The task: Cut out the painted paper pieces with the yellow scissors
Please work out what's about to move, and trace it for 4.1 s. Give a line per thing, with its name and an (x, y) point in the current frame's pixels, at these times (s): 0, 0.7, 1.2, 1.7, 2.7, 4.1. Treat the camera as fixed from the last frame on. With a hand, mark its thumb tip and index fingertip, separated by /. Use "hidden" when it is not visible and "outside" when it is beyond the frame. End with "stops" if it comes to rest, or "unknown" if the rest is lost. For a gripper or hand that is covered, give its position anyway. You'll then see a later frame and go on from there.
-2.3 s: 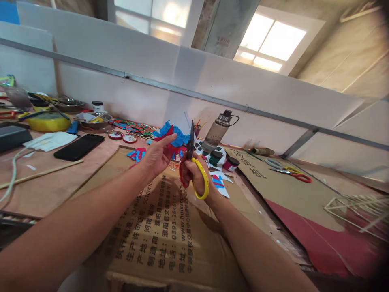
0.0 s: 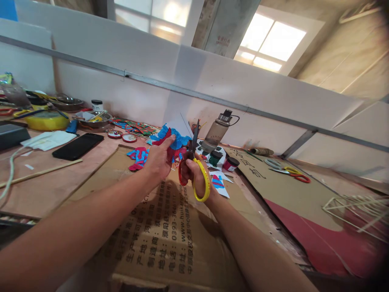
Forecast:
red and blue painted paper: (174, 138) (173, 138) (173, 137) (173, 137) (173, 137) (170, 128)
left hand: (179, 134)/(174, 136) (180, 133)/(175, 134) (177, 135)/(174, 134) (177, 134)/(174, 134) (179, 134)/(174, 133) (179, 128)/(169, 129)

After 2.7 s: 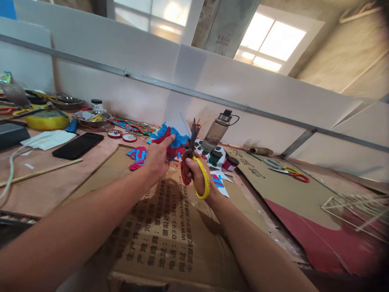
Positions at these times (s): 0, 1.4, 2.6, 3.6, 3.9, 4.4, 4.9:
red and blue painted paper: (173, 136) (170, 127) stops

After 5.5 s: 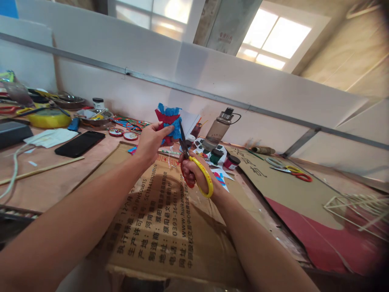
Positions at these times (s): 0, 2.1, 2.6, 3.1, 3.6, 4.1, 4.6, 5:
yellow and red handled scissors: (187, 157) (189, 156) (193, 155) (193, 155) (194, 155) (197, 154) stops
red and blue painted paper: (171, 122) (173, 127) (177, 129) (177, 130) (179, 131) (184, 132) stops
left hand: (179, 126)/(172, 126) (181, 130)/(175, 129) (183, 131)/(177, 130) (185, 132)/(179, 130) (186, 132)/(179, 131) (187, 136)/(182, 133) (187, 138)/(182, 135) (188, 138)/(183, 137)
right hand: (182, 162)/(183, 162) (182, 159)/(183, 159) (184, 158)/(184, 158) (185, 158)/(184, 159) (185, 158)/(185, 159) (187, 157)/(189, 161) (187, 155)/(191, 161) (188, 154)/(192, 160)

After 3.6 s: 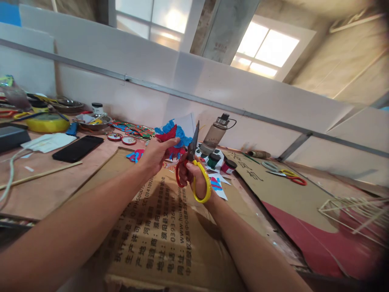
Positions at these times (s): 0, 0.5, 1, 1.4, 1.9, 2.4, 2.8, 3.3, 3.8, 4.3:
right hand: (183, 163)/(183, 164) (185, 162)/(187, 166) (185, 161)/(189, 165) stops

